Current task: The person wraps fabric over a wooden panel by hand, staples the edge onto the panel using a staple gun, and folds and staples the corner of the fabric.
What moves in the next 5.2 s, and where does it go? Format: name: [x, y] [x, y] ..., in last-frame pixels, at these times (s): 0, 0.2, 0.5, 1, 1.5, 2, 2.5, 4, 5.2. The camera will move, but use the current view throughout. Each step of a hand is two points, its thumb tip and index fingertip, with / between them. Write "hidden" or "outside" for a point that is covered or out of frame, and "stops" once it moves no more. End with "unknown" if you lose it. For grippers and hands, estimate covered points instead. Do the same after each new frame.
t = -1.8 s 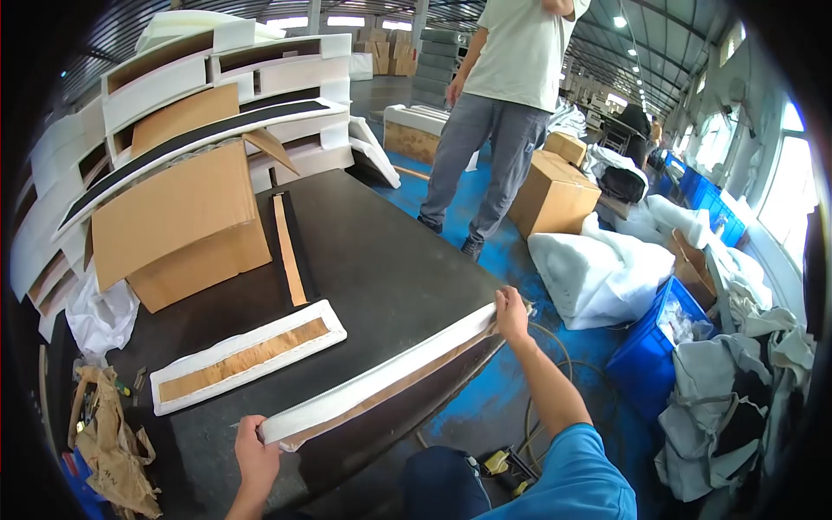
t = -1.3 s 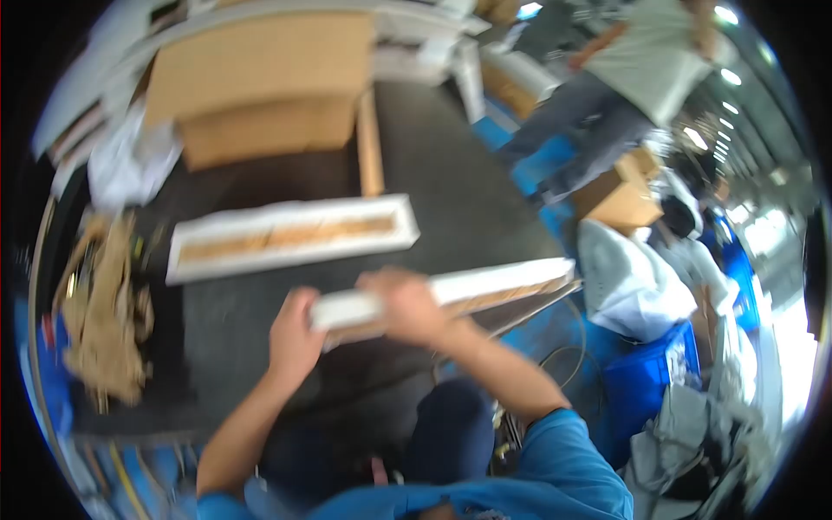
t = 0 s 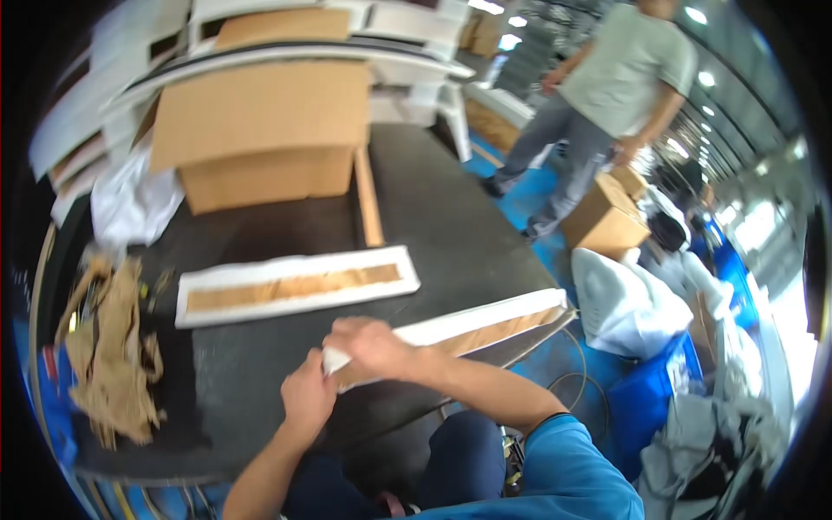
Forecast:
long wooden panel with white fabric cover: [455, 334] [467, 333] [471, 334] [473, 336] [471, 342] [486, 338] [489, 337] [479, 340] [491, 339]
left hand: [332, 371]/[320, 364] [330, 373]/[319, 368] [329, 377]/[319, 376] [331, 390]/[321, 382] [330, 391]/[325, 373] [356, 392]/[360, 369] [356, 395]/[356, 376] [357, 397]/[355, 383] [359, 399]/[355, 389]
right hand: [340, 370]/[335, 347] [342, 362]/[332, 350] [348, 367]/[335, 354] [350, 380]/[338, 369] [351, 387]/[344, 378] [376, 392]/[365, 376] [381, 387]/[371, 376] [432, 369]/[413, 358] [431, 378]/[420, 353]

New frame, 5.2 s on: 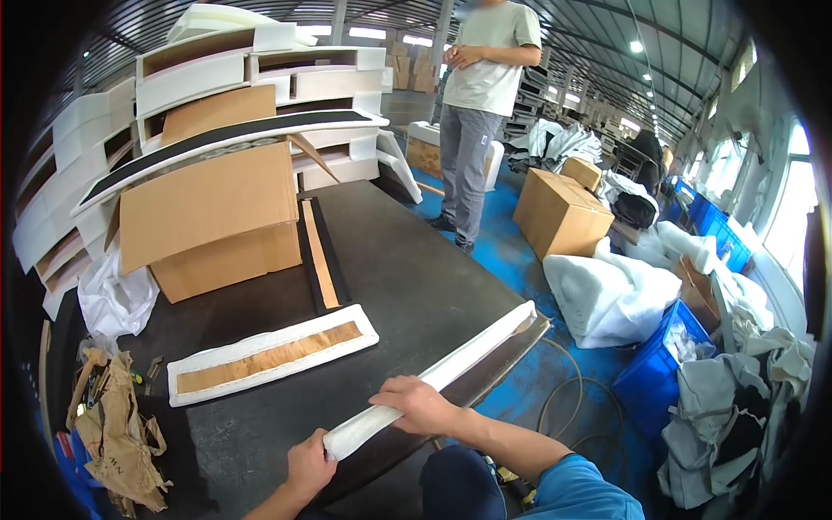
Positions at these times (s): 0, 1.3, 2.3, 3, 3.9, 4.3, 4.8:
long wooden panel with white fabric cover: [445, 373] [442, 373] [466, 370] [477, 366] [483, 364] stops
left hand: [334, 449]/[328, 440] [341, 457]/[329, 459] [399, 449]/[392, 434] [423, 462]/[413, 427] [421, 459]/[419, 420] [423, 458]/[418, 421] [430, 454]/[418, 428]
right hand: [393, 420]/[375, 400] [351, 438]/[330, 432] [427, 401]/[421, 409] [433, 429]/[429, 425] [434, 434]/[424, 430] [439, 439]/[426, 433] [435, 445]/[421, 433]

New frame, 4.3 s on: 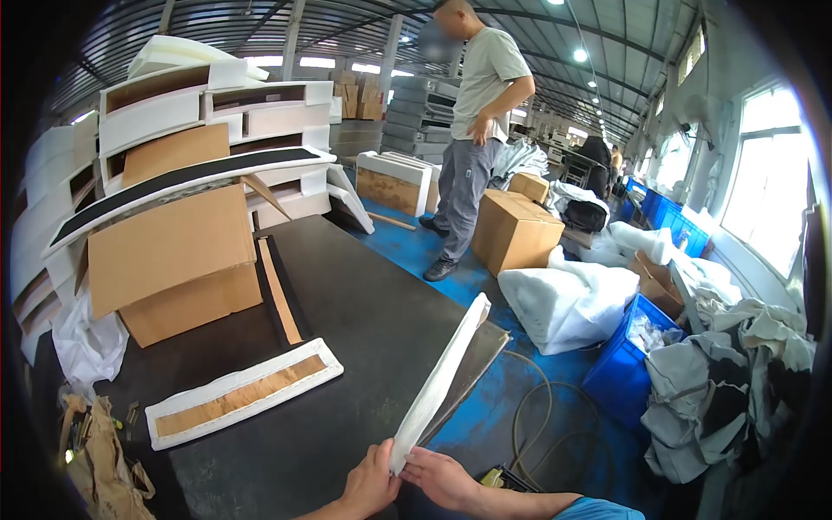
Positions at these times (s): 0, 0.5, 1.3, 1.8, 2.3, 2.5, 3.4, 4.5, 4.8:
long wooden panel with white fabric cover: [443, 378] [442, 376] [442, 371] [444, 365] [441, 371] [444, 366] [441, 368] [436, 372] [424, 383]
left hand: [400, 475]/[389, 441] [406, 470]/[391, 448] [396, 452]/[381, 445] [387, 447]/[379, 440] [394, 449]/[380, 439] [390, 446]/[379, 438] [386, 445]/[378, 437] [394, 467]/[372, 456] [390, 482]/[381, 482]
right hand: [411, 455]/[398, 451] [409, 461]/[394, 451] [403, 441]/[402, 435] [396, 438]/[396, 428] [398, 438]/[401, 431] [398, 438]/[403, 433] [397, 436]/[400, 431] [394, 440]/[395, 432] [397, 435]/[397, 425]

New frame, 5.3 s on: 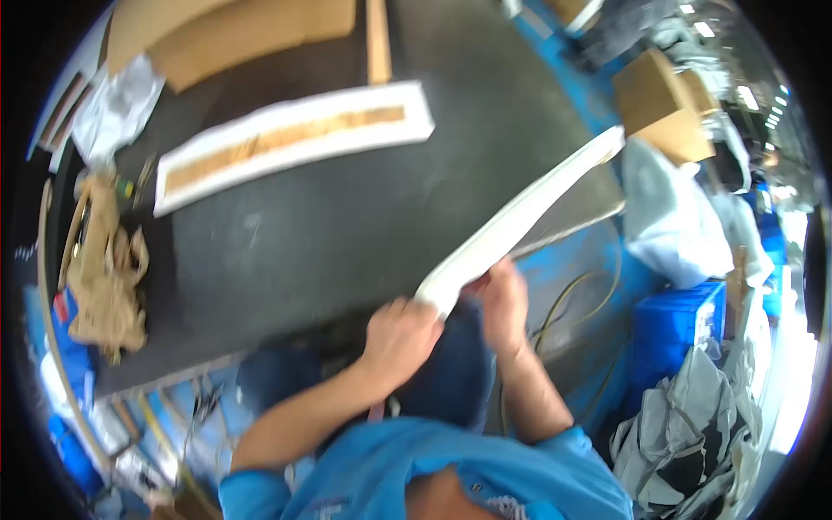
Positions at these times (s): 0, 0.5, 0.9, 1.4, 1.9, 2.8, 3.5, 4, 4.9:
long wooden panel with white fabric cover: [520, 216] [554, 203] [556, 205] [552, 203] [550, 204] [550, 205] [551, 196] [554, 198] [557, 202]
left hand: [433, 322]/[424, 322] [436, 321]/[421, 324] [430, 308]/[418, 285] [423, 307]/[420, 284] [423, 307]/[418, 281] [425, 309]/[418, 289] [425, 290]/[421, 265] [444, 276]/[444, 246] [433, 264]/[447, 246]
right hand: [498, 260]/[473, 266] [425, 293]/[434, 312] [426, 297]/[422, 296] [426, 297]/[423, 294] [426, 298]/[428, 312] [426, 297]/[424, 291] [426, 297]/[425, 299] [434, 307]/[428, 305] [434, 295]/[427, 303]

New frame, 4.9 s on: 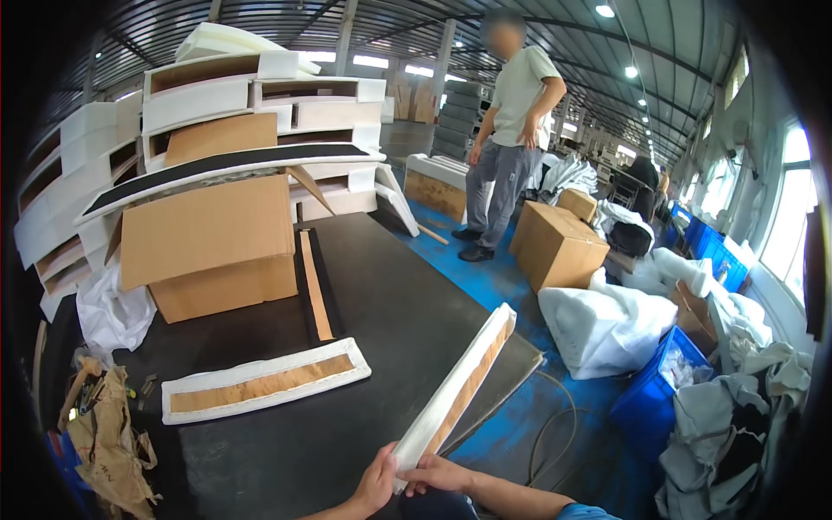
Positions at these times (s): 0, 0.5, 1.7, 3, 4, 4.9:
long wooden panel with white fabric cover: [460, 387] [459, 390] [431, 407] [437, 403] [431, 408] [424, 412]
yellow pneumatic staple gun: [495, 499] [495, 499] [495, 499] [495, 499] [495, 499] [462, 445]
left hand: [391, 454]/[400, 442] [393, 457]/[401, 448] [390, 467]/[384, 459] [386, 472]/[390, 462] [387, 471]/[382, 468] [388, 470]/[378, 468]
right hand: [398, 472]/[397, 480] [396, 478]/[401, 484] [395, 475]/[389, 474] [394, 473]/[390, 476] [489, 459]/[493, 456] [462, 465]/[441, 443]

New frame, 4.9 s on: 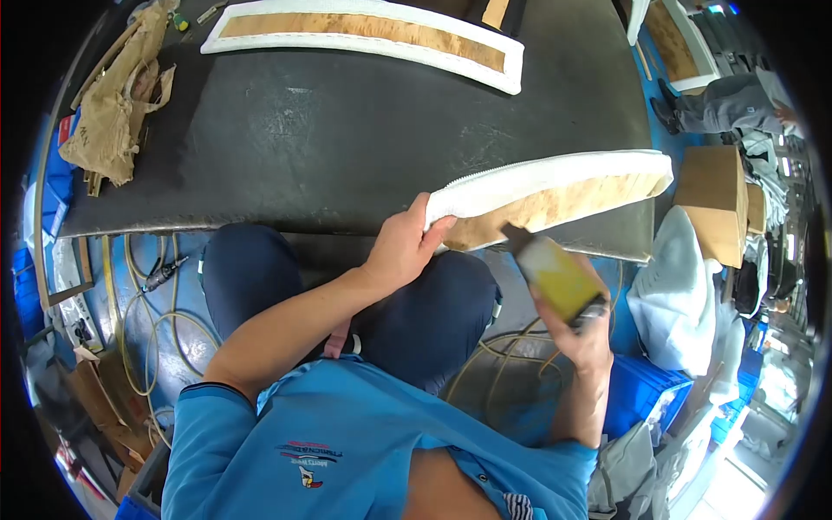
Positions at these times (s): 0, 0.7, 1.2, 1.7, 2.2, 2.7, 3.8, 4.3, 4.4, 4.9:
long wooden panel with white fabric cover: [553, 192] [551, 185] [551, 187] [580, 205] [600, 218] [556, 219] [553, 216] [551, 211] [553, 210] [560, 212]
yellow pneumatic staple gun: [556, 276] [493, 257] [486, 257] [580, 294] [486, 316] hidden [479, 307] stops
left hand: [448, 220]/[438, 207] [432, 218]/[438, 203] [437, 222]/[432, 209] [473, 225]/[466, 210] [540, 223]/[559, 193] [456, 260]/[491, 211] [594, 196]/[604, 169] [631, 188]/[631, 163] stops
right hand: [536, 302]/[547, 254] [510, 265]/[480, 214] [504, 269]/[474, 219] [567, 312]/[584, 287] [480, 316]/[496, 309] [591, 220]/[584, 213] [637, 194]/[618, 194] stops

